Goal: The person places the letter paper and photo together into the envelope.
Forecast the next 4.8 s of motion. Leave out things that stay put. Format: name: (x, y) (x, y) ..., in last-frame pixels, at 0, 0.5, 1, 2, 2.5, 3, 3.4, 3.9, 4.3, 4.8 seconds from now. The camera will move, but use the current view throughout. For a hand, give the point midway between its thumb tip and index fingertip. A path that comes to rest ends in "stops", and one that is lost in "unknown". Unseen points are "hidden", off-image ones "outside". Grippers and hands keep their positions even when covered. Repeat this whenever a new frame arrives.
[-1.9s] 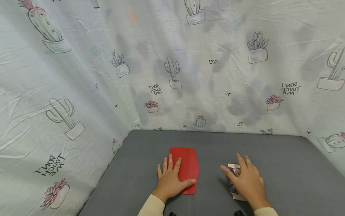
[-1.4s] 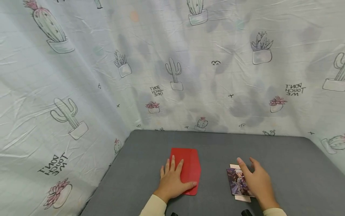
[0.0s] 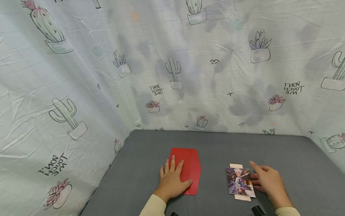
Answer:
colorful anime photo: (240, 182) (238, 181) (238, 177) (235, 172) (231, 171) (226, 172) (223, 173) (220, 173) (218, 174) (214, 174)
right hand: (253, 165) (248, 170) (244, 173) (243, 170) (240, 171) (236, 172) (232, 173) (228, 174) (226, 174) (223, 175)

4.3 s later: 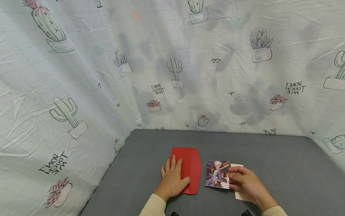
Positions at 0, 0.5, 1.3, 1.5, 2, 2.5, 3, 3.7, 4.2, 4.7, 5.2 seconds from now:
colorful anime photo: (218, 174) (214, 175) (209, 176) (208, 177) (206, 178) (203, 180) (203, 179) (201, 180) (200, 181) (198, 181) (196, 180)
right hand: (226, 175) (223, 176) (218, 177) (217, 177) (215, 178) (213, 180) (211, 180) (210, 179) (210, 179) (209, 180) (207, 180)

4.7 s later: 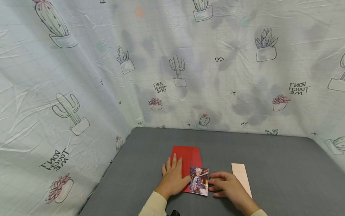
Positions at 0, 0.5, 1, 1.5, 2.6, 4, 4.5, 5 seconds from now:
colorful anime photo: (198, 181) (196, 181) (194, 180) (193, 180) (193, 180) (192, 178) (191, 173) hidden
right hand: (209, 180) (207, 180) (206, 180) (205, 178) (202, 179) (194, 181) (191, 178) (189, 178)

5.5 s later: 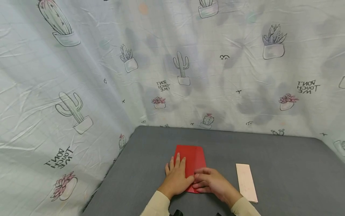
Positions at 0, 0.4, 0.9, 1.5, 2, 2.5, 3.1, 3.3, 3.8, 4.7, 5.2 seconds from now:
folded pale pink letter paper: (246, 182) (246, 182) (246, 182) (246, 182) (247, 182) (246, 178) (246, 172) (246, 174) (242, 170) (238, 166) (233, 167)
right hand: (194, 176) (209, 167) (222, 161) (248, 162) (251, 167) (247, 166) (247, 160) (248, 161) (248, 165) (244, 163) (240, 164)

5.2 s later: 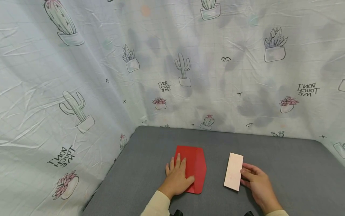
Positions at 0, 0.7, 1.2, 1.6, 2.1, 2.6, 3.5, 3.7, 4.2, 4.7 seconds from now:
folded pale pink letter paper: (233, 172) (228, 173) (224, 172) (220, 172) (216, 171) (212, 171) (208, 169) (208, 169) (204, 170) (202, 171)
right hand: (241, 168) (235, 169) (230, 169) (227, 169) (223, 168) (218, 168) (215, 167) (215, 166) (211, 166) (207, 167)

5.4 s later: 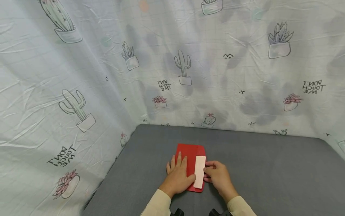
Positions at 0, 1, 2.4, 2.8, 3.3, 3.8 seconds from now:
folded pale pink letter paper: (199, 172) (198, 174) (197, 173) (197, 173) (196, 173) (195, 183)
right hand: (203, 168) (202, 173) (197, 178) (197, 175) (197, 172) (197, 169)

